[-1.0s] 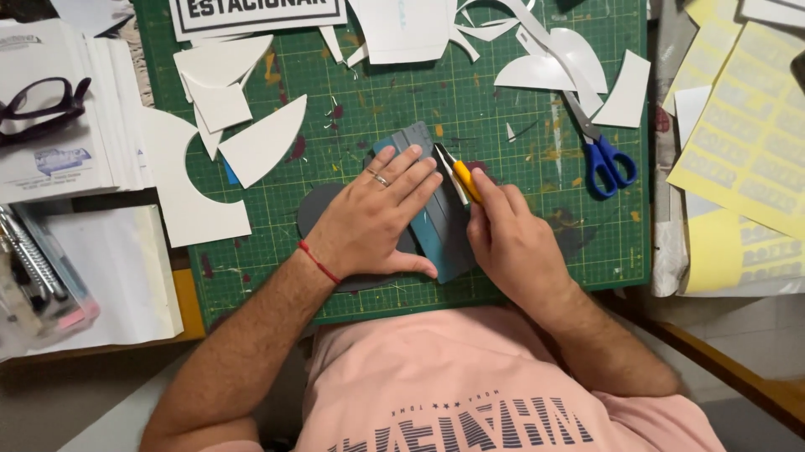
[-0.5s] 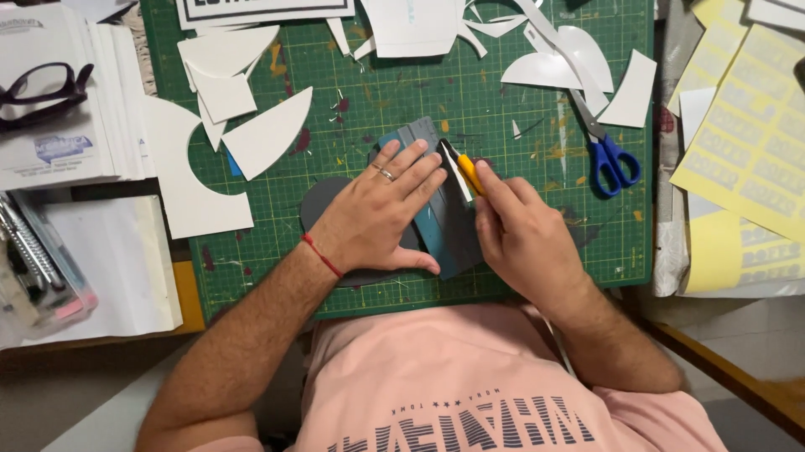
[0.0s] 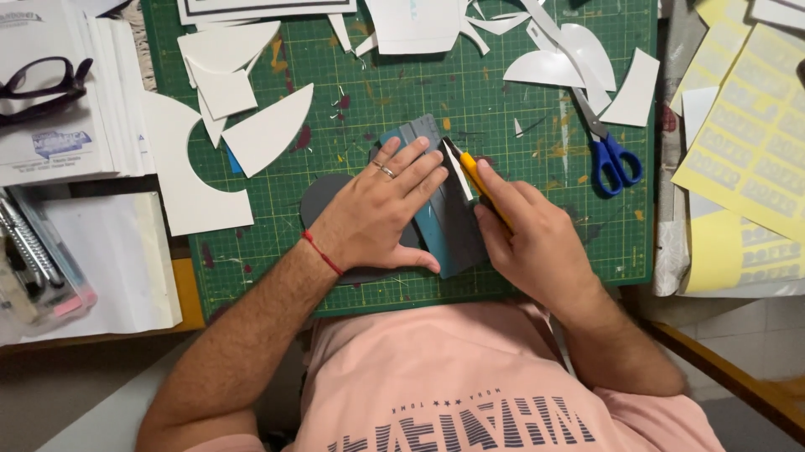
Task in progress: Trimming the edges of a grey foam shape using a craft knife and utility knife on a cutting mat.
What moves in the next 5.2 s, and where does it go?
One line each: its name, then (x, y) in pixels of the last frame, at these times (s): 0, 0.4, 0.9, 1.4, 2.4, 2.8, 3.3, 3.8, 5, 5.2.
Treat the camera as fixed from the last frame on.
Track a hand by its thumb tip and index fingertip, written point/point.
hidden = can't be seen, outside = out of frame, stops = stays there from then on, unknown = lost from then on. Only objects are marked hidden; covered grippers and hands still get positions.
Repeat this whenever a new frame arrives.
yellow craft knife: (473, 171) (471, 171) (469, 173) (475, 192) (495, 231) (508, 230) (482, 181) (470, 173) (473, 188) (476, 194)
teal and grey ruler: (431, 196) (431, 195) (431, 195) (433, 194) (435, 194) (395, 197) (332, 134) stops
left hand: (443, 276)/(445, 170) (443, 275)/(445, 170) (443, 275)/(445, 170) (442, 274)/(447, 169) (444, 276)/(446, 169) (447, 233)/(419, 167) (421, 182)/(418, 155) (443, 223)/(436, 165) (450, 217)/(435, 166) (449, 217)/(434, 166)
right hand: (483, 211)/(480, 165) (481, 212)/(478, 170) (478, 218)/(474, 171) (483, 236)/(482, 190) (506, 277)/(503, 232) (520, 277)/(520, 232) (488, 225)/(489, 182) (479, 215)/(477, 173) (485, 235)/(472, 186) (491, 243)/(477, 194)

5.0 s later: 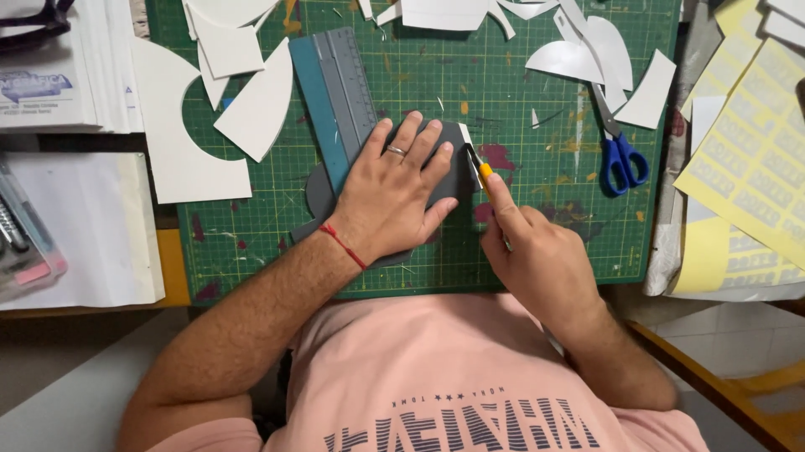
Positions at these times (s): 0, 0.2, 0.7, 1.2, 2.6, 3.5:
yellow craft knife: (487, 176) (489, 182) (495, 200) (501, 217) (483, 157) (503, 213)
right hand: (494, 224)/(487, 173) (499, 233)/(491, 182) (504, 250)/(495, 201) (512, 267)/(501, 218) (489, 203)/(486, 153) (517, 263)/(500, 213)

